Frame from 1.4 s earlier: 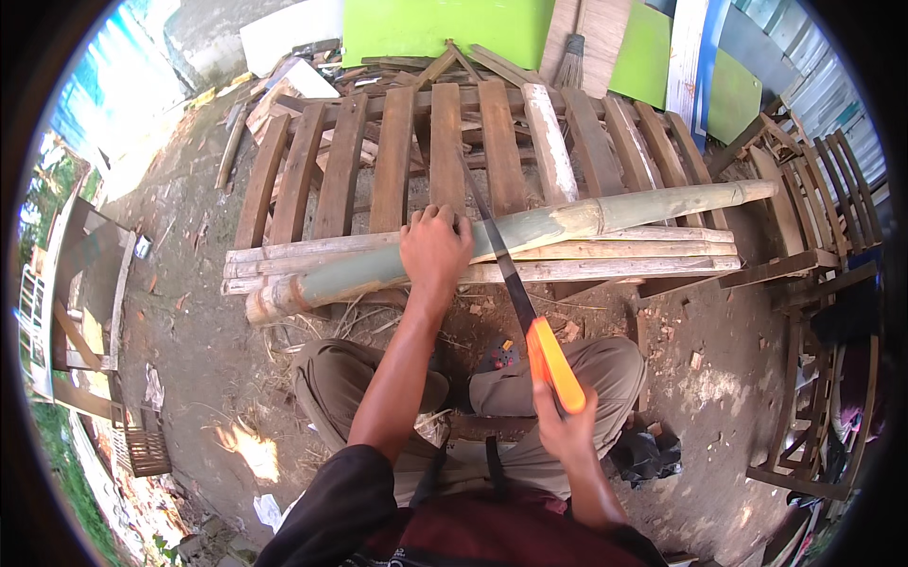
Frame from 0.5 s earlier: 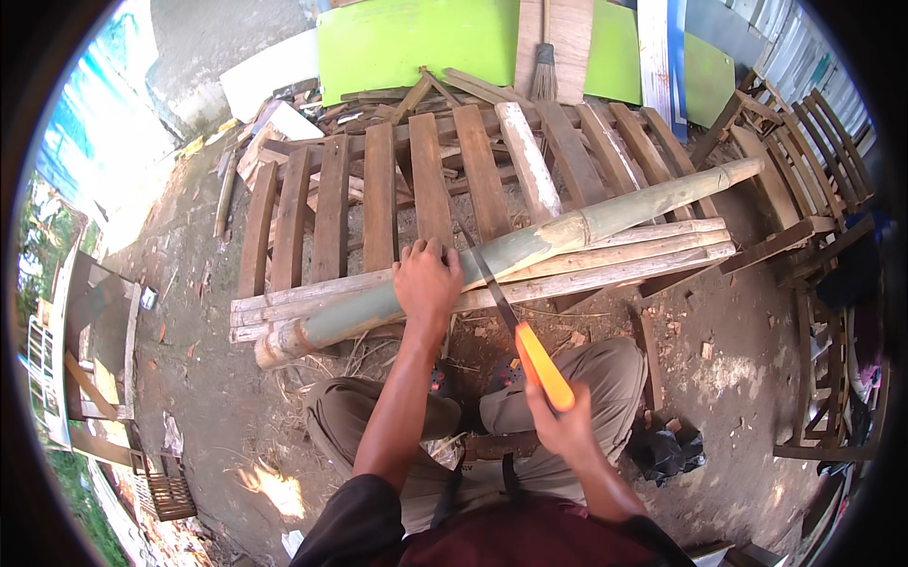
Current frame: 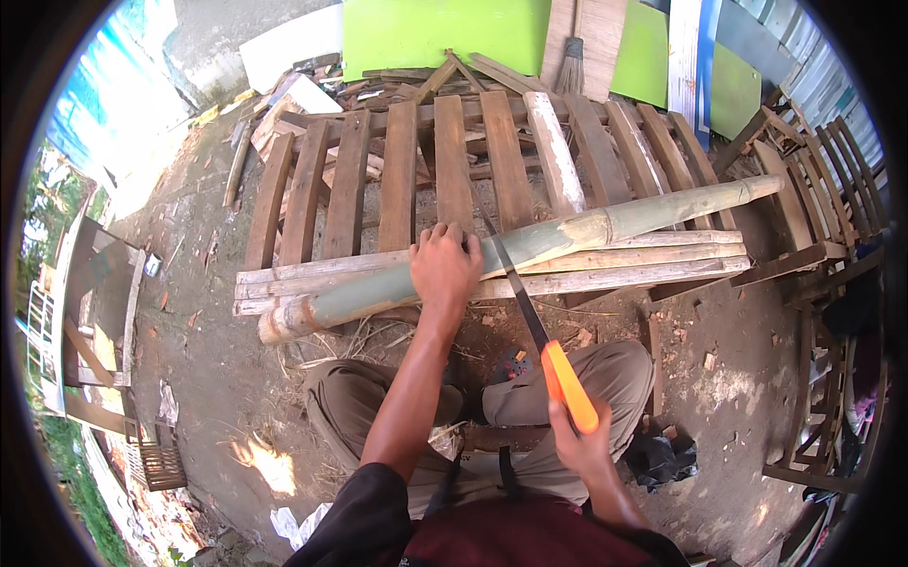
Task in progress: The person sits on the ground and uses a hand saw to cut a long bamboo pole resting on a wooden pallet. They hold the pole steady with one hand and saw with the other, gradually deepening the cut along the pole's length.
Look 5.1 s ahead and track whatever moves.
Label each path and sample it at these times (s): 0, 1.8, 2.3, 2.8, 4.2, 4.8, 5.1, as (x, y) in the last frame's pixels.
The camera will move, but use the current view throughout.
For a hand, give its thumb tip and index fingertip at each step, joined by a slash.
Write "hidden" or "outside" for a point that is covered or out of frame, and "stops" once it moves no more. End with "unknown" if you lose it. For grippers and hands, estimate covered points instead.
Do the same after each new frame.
hand saw with orange handle: (535, 325) (520, 339) (516, 340) (517, 338) (505, 278) stops
long green bamboo pole: (528, 245) (520, 233) (513, 233) (511, 235) (514, 227) (513, 236) (518, 239)
left hand: (469, 237)/(457, 241) (480, 270)/(443, 236) (477, 264)/(446, 230) (479, 272)/(450, 227) (482, 266)/(445, 235) (489, 273)/(447, 233) (467, 240)/(451, 235)
right hand: (552, 403)/(550, 408) (528, 424)/(529, 425) (525, 424)/(526, 428) (530, 422)/(531, 436) (520, 374)/(522, 392) (516, 363)/(517, 376) (523, 365)/(524, 381)

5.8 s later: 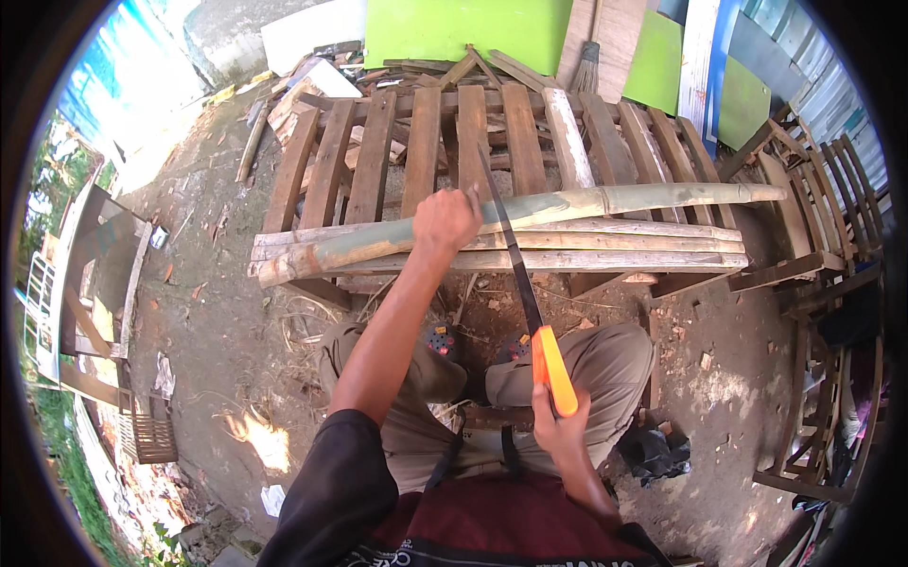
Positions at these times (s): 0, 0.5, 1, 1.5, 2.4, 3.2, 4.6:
hand saw with orange handle: (528, 299) (535, 326) (531, 312) (529, 282) (523, 276) (526, 284) (515, 216)
right hand: (535, 378)/(533, 384) (537, 393)/(538, 405) (534, 385)/(534, 396) (535, 366)/(537, 372) (531, 355)/(531, 370) (536, 371)/(535, 384) (527, 301)/(534, 316)

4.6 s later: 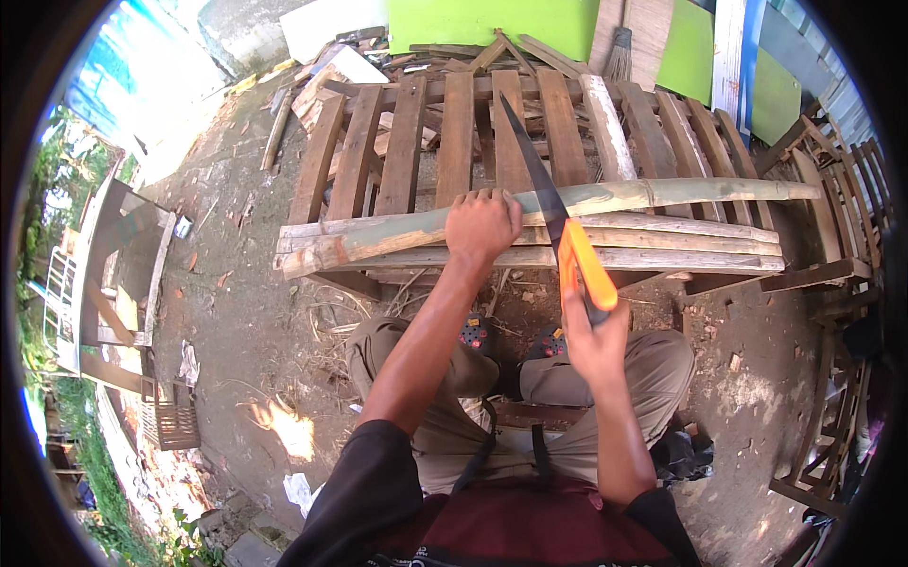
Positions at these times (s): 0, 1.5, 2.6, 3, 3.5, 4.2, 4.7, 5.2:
hand saw with orange handle: (553, 211) (560, 249) (570, 286) (579, 316) (572, 288) (554, 242) (562, 274) (575, 304)
long green bamboo pole: (558, 203) (561, 192) (554, 186) (555, 184) (558, 184) (558, 184) (555, 185) (558, 192)
left hand: (508, 195)/(495, 201) (502, 187)/(486, 204) (500, 178)/(485, 194) (498, 176)/(483, 196) (501, 178)/(482, 196) (495, 171)/(476, 188) (497, 178)/(479, 196) (504, 191)/(488, 209)
right hand: (565, 302)/(572, 317) (567, 341)/(566, 353) (579, 372)/(575, 378) (581, 397)/(578, 398) (581, 371)/(572, 373) (556, 334)/(554, 340) (569, 361)/(568, 371) (581, 391)/(582, 403)

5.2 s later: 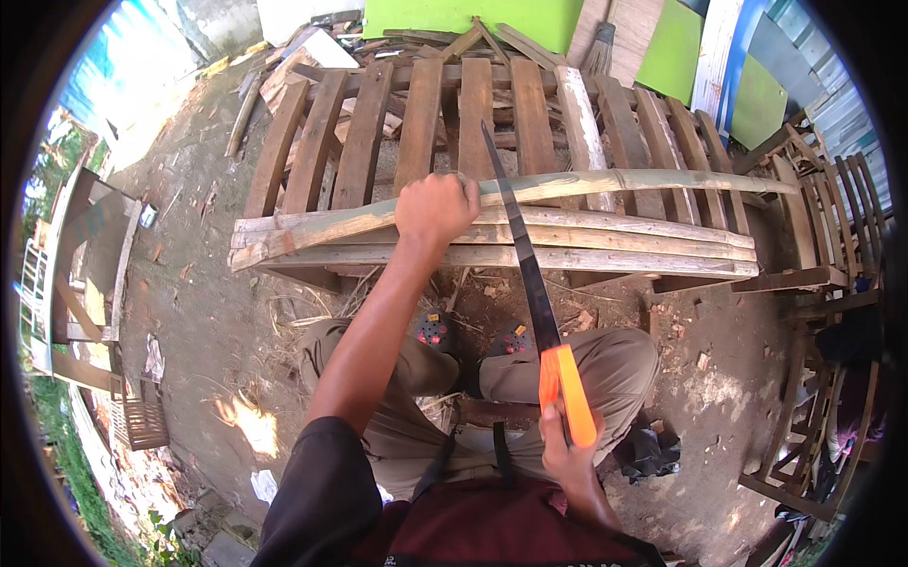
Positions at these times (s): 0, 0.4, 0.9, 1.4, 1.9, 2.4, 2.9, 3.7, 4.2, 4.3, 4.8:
hand saw with orange handle: (539, 308) (542, 263) (559, 297) (531, 322) (509, 196) (517, 229) (541, 315) (533, 325) (520, 241) (516, 212) (533, 278)
long green bamboo pole: (526, 189) (537, 197) (532, 209) (535, 211) (537, 207) (534, 210) (532, 214) (531, 209) (533, 207) (534, 200) (531, 193)
right hand: (543, 399)/(544, 411) (542, 368)/(547, 379) (554, 390)/(558, 385) (535, 410)/(537, 411) (517, 276)/(517, 287) (532, 315)/(533, 327) (553, 401)/(552, 401) (564, 450)/(537, 423) (578, 332)/(536, 353) (561, 290)/(529, 316) (590, 371)/(548, 381)

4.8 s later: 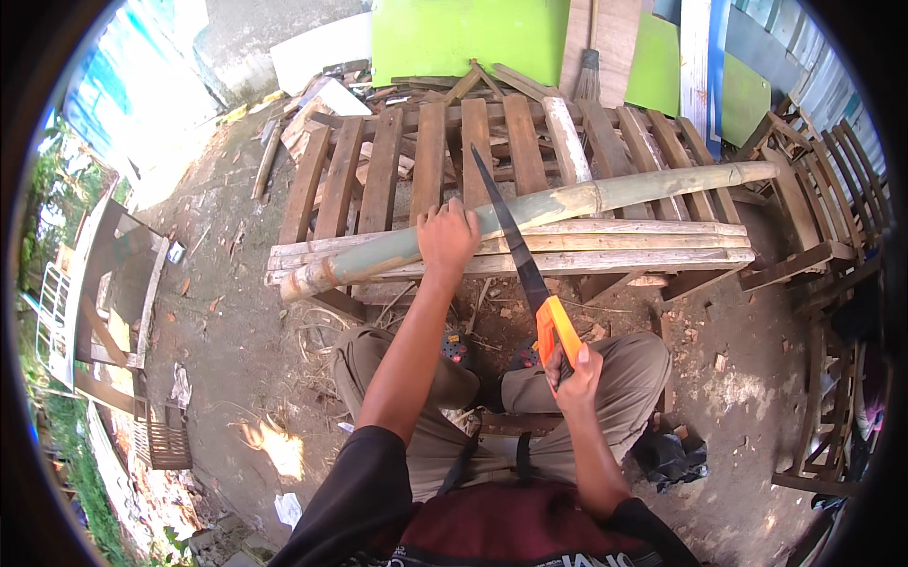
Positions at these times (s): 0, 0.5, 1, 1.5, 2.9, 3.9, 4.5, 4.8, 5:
hand saw with orange handle: (531, 278) (531, 302) (532, 309) (537, 317) (527, 351) (529, 343) (529, 343) (528, 339) (524, 280)
long green bamboo pole: (526, 211) (535, 225) (538, 229) (534, 235) (538, 240) (537, 238) (533, 233) (543, 245) (537, 245)
left hand: (469, 211)/(458, 217) (479, 221)/(464, 225) (484, 221)/(468, 224) (497, 264)/(475, 229) (487, 274)/(471, 232) (490, 267)/(479, 224) (465, 207)/(448, 211) (477, 216)/(465, 223) (475, 215)/(464, 222)
right hand: (588, 352)/(555, 372) (561, 397)/(542, 381) (562, 412)/(537, 373) (575, 410)/(550, 389) (525, 422)/(527, 429) (536, 444)/(536, 411) (547, 453)/(532, 424) (540, 434)/(537, 423) (539, 368)/(533, 373)

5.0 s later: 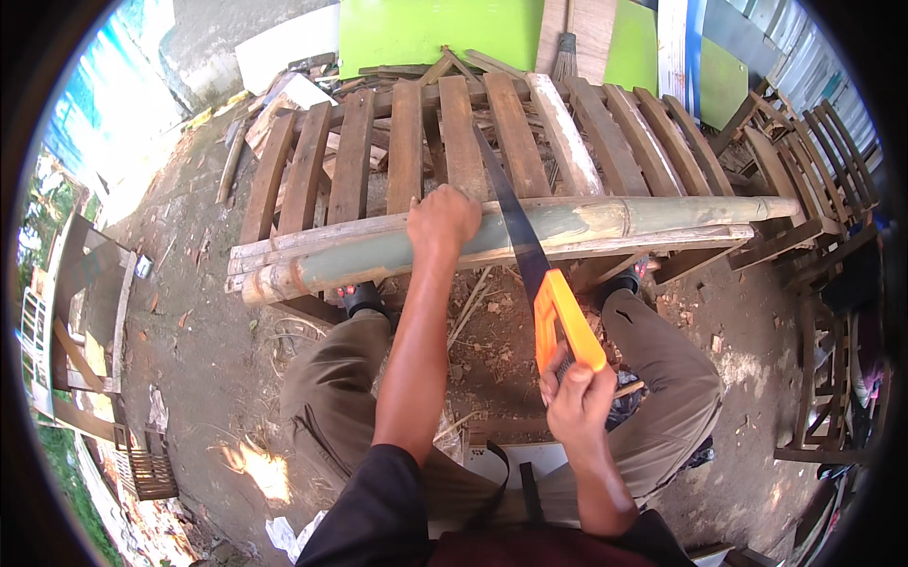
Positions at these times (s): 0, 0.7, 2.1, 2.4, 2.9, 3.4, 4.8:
hand saw with orange handle: (532, 264) (525, 287) (515, 226) (545, 353) (547, 366) (533, 309) (543, 326)
long green bamboo pole: (533, 225) (529, 212) (536, 211) (533, 216) (529, 207) stops
left hand: (461, 194)/(448, 204) (460, 189)/(445, 191) (460, 197)/(446, 196) (459, 197)/(445, 195) stops
right hand: (561, 368)/(547, 374) (530, 372)/(532, 369) (532, 316)/(534, 332) (546, 437)/(547, 443) (546, 458)/(547, 465) (547, 398)/(546, 411) (549, 407)/(545, 413)

